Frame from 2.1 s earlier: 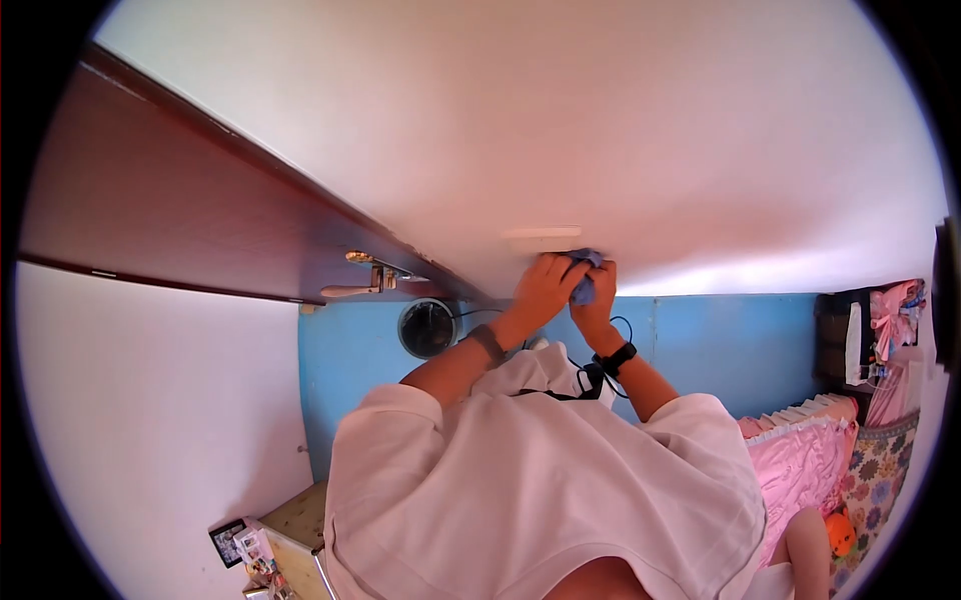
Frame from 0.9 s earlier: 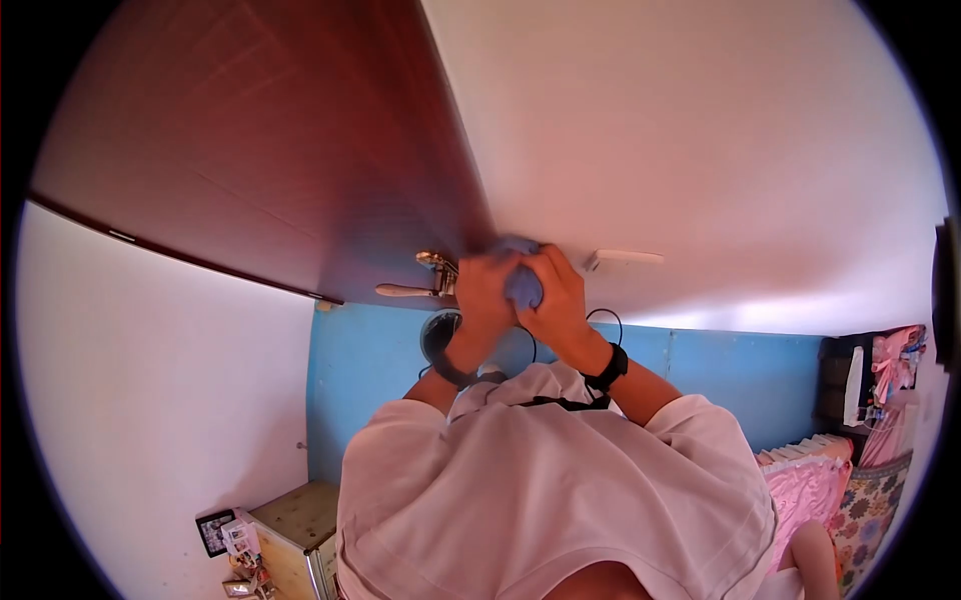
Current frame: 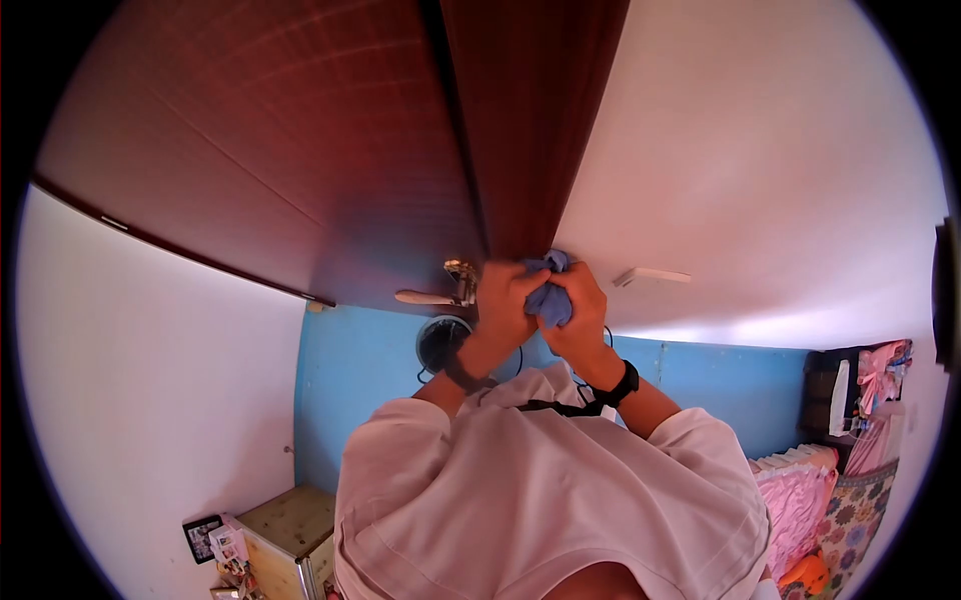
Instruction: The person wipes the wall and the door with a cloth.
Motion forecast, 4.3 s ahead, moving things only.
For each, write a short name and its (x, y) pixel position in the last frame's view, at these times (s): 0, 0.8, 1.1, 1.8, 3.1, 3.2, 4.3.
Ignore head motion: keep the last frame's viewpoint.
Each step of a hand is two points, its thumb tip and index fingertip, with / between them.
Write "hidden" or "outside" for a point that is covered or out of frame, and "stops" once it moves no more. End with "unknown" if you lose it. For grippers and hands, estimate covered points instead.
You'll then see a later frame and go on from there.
blue cloth: (550, 288) (440, 249) (414, 258) (426, 251) (408, 285) (401, 299) (432, 296)
left hand: (549, 292)/(547, 270) (440, 233)/(414, 219) (412, 245)/(396, 235) (424, 246)/(406, 229) (403, 317)/(395, 295) (395, 313)/(389, 294) (427, 315)/(421, 299)
right hand: (541, 296)/(547, 274) (435, 288)/(429, 231) (421, 287)/(405, 242) (426, 274)/(420, 236) (411, 318)/(398, 292) (409, 319)/(396, 296) (444, 328)/(432, 305)

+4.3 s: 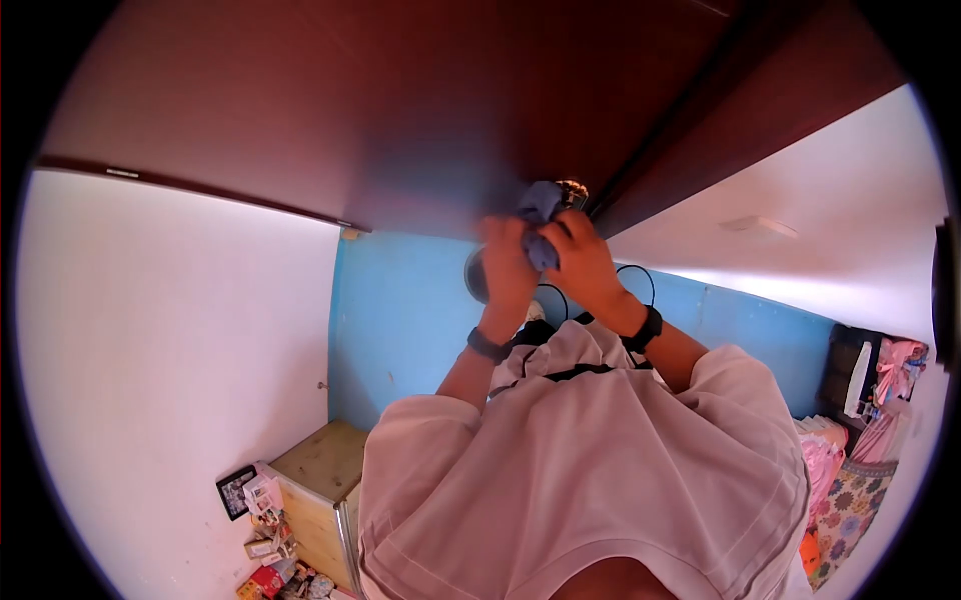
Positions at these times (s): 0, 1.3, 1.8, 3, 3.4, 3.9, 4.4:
blue cloth: (541, 222) (760, 217) (813, 212) (871, 225) (812, 242) (813, 251) (832, 268)
left hand: (531, 243)/(527, 224) (724, 245)/(747, 216) (777, 231)/(810, 210) (852, 236)/(874, 223) (794, 251)/(818, 236) (795, 259)/(816, 243) (815, 276)/(834, 264)
right hand: (551, 259)/(544, 232) (734, 265)/(775, 234) (799, 233)/(829, 207) (847, 243)/(874, 229) (787, 250)/(812, 236) (796, 256)/(815, 248) (810, 262)/(837, 265)

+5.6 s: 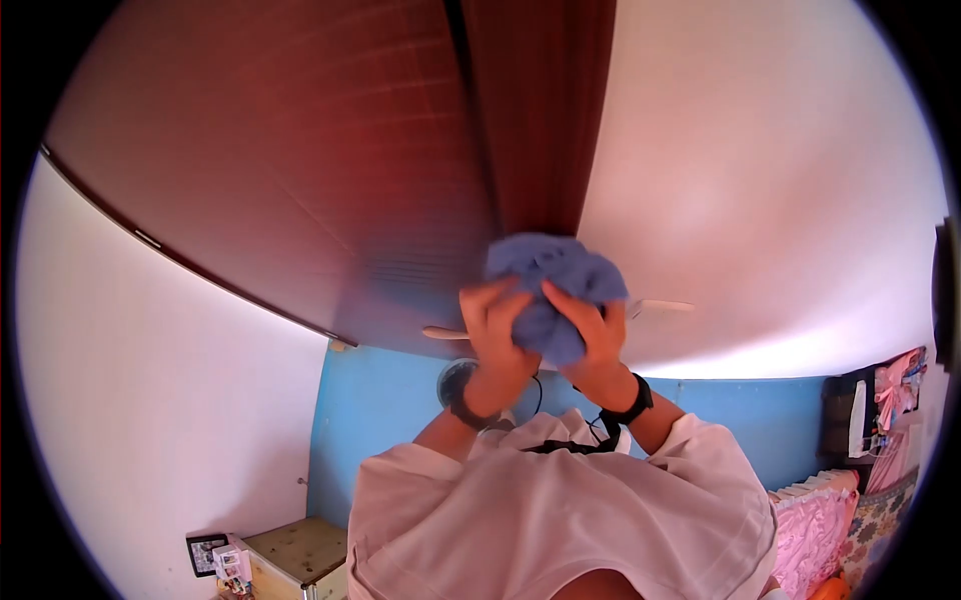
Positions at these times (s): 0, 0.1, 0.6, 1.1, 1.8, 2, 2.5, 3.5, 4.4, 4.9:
blue cloth: (553, 288) (542, 283) (549, 172) (533, 307) (540, 224) (539, 251) (492, 300) (444, 261) (372, 226) (431, 298)
left hand: (545, 309)/(532, 287) (534, 293)/(517, 276) (525, 203)/(516, 163) (524, 312)/(516, 297) (520, 244)/(509, 213) (518, 261)/(514, 237) (484, 307)/(474, 289) (428, 262)/(423, 244) (350, 231)/(343, 215) (419, 297)/(412, 284)
right hand: (551, 317)/(549, 288) (534, 300)/(536, 268) (524, 204)/(540, 157) (525, 320)/(525, 296) (509, 247)/(520, 212) (514, 267)/(520, 238) (484, 325)/(481, 297) (444, 287)/(441, 255) (377, 260)/(361, 224) (436, 323)/(423, 288)

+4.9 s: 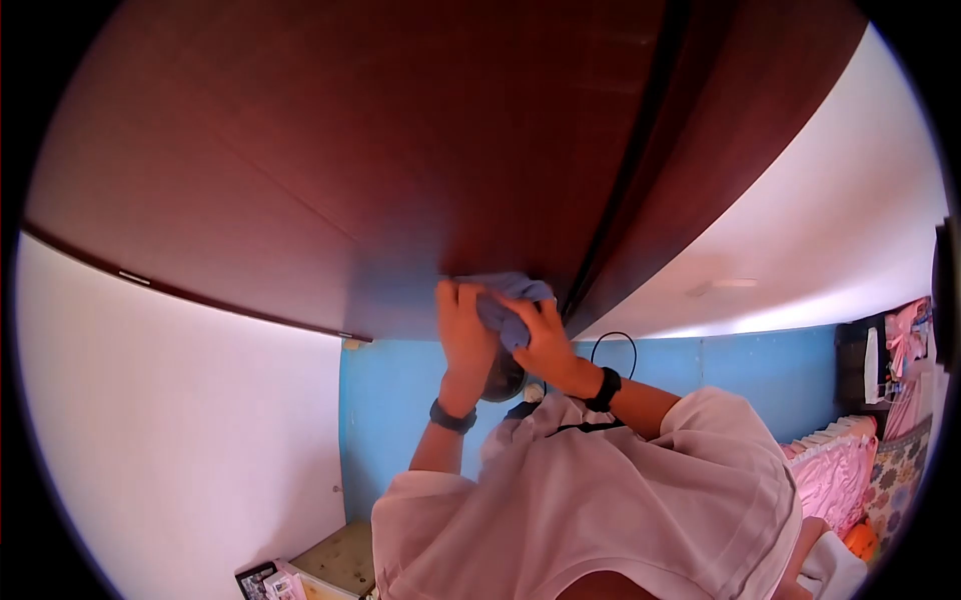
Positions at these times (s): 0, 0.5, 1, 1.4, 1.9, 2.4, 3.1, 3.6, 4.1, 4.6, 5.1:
blue cloth: (508, 303) (538, 266) (469, 304) (491, 278) (423, 299) (432, 282) (328, 264) (503, 248) (709, 245) (653, 292) (683, 272)
left hand: (491, 303)/(483, 289) (507, 267)/(504, 252) (463, 305)/(451, 295) (473, 276)/(454, 263) (424, 298)/(403, 290) (414, 279)/(398, 270) (321, 260)/(305, 258) (474, 246)/(452, 231) (685, 229)/(658, 153) (627, 271)/(607, 232) (655, 247)/(624, 214)
right hand: (515, 330)/(499, 294) (523, 303)/(526, 256) (489, 338)/(464, 301) (492, 312)/(472, 271) (441, 327)/(416, 297) (435, 311)/(412, 274) (354, 300)/(313, 260) (502, 290)/(476, 240) (686, 279)/(711, 228) (631, 317)/(654, 277) (665, 304)/(705, 253)

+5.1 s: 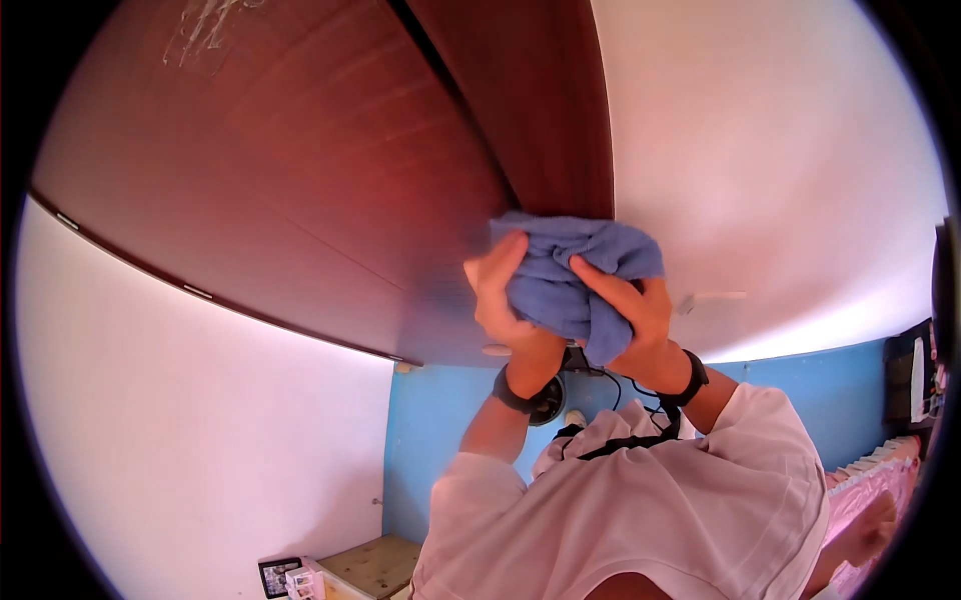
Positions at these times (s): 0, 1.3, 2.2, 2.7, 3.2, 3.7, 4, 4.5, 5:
blue cloth: (580, 279) (627, 302) (679, 269) (819, 259) (722, 301) (829, 291) (781, 322) (805, 304) (738, 334)
left hand: (559, 260)/(518, 236) (607, 301)/(600, 283) (663, 278)/(651, 244) (798, 267)/(820, 235) (710, 310)/(712, 280) (828, 298)/(844, 278) (778, 332)/(794, 311) (792, 322)/(813, 298) (731, 347)/(746, 328)
right hand: (575, 309)/(577, 259) (631, 325)/(629, 279) (666, 307)/(686, 252) (807, 276)/(823, 243) (718, 321)/(724, 291) (813, 295)/(830, 283) (759, 328)/(786, 315) (789, 309)/(812, 298) (718, 343)/(746, 327)

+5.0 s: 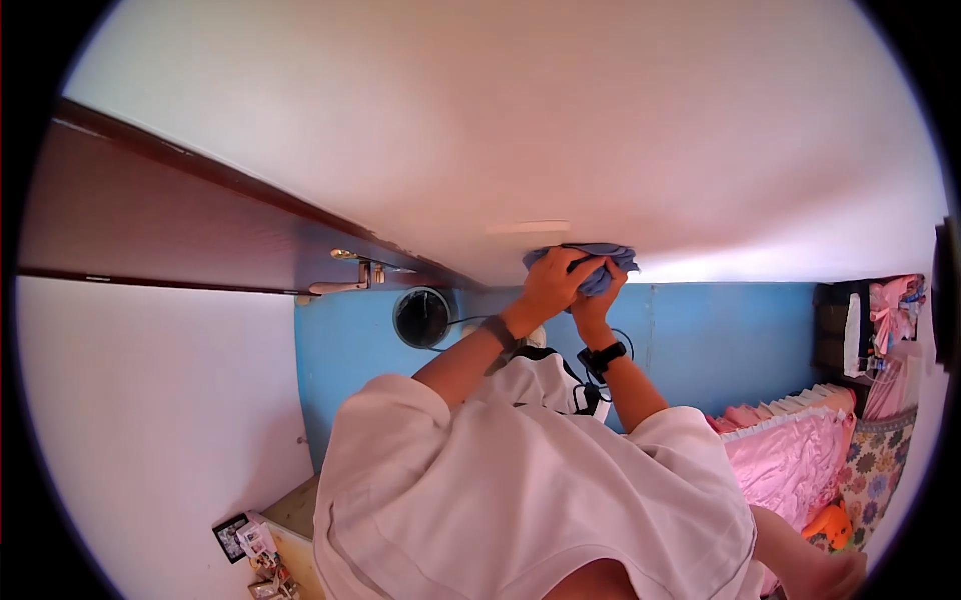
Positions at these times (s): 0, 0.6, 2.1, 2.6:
blue cloth: (592, 265) (465, 270) (389, 268) (373, 275)
left hand: (581, 281)/(597, 260) (456, 283)/(446, 263) (381, 264)/(364, 256) (376, 270)/(351, 256)
right hand: (570, 274)/(605, 258) (467, 286)/(464, 260) (399, 288)/(385, 258) (376, 296)/(357, 267)

